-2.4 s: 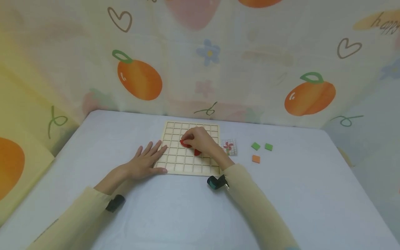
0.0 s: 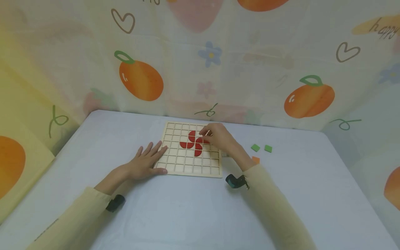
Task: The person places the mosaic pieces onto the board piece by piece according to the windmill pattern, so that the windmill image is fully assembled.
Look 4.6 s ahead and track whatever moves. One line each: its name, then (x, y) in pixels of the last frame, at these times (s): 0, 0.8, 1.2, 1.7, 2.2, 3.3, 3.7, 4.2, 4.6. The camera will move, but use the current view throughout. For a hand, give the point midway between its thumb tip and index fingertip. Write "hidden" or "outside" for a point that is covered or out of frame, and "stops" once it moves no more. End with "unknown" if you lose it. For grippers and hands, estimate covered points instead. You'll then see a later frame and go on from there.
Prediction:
green square mosaic tile: (255, 148) (255, 148) (255, 148) (254, 147) (253, 147) (238, 142) (229, 144) (213, 146) (201, 149)
right hand: (197, 136) (230, 137) (246, 141) (249, 147) (250, 146) (234, 141) (225, 143) (209, 145) (196, 148)

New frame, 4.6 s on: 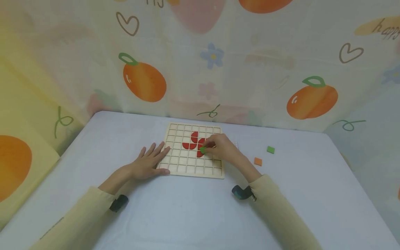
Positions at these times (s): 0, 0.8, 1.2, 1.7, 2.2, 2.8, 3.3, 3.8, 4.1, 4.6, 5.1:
green square mosaic tile: (203, 150) (192, 153) stops
orange square mosaic tile: (258, 162) (258, 162) (258, 162) (258, 162) (258, 162) (258, 162) (258, 161) (257, 161) (255, 158) (244, 155) (228, 154)
right hand: (198, 149) (189, 151) (189, 152) (191, 151) (211, 151) (239, 152) (253, 160) (252, 160) (249, 159) (240, 154) (224, 153)

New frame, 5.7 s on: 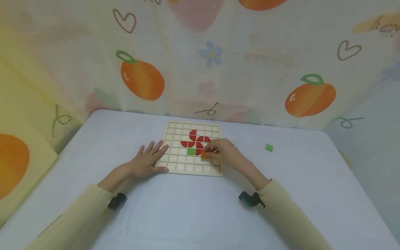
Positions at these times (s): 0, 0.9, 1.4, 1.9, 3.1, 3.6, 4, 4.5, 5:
orange square mosaic tile: (204, 156) (189, 158) stops
right hand: (200, 154) (186, 157) (186, 157) (187, 157) (207, 148) (233, 145) (249, 145) (262, 146) (263, 148)

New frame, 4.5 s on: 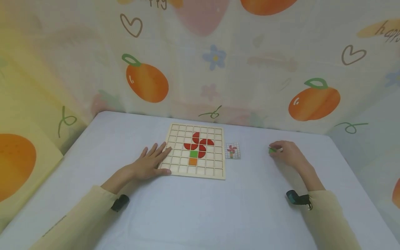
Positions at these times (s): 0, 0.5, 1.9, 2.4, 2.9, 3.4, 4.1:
green square mosaic tile: (272, 149) (272, 152) (250, 150) (234, 152) (219, 155) (192, 166) (191, 169)
right hand: (265, 150) (266, 152) (246, 149) (230, 151) (213, 154) (188, 165) (186, 168)

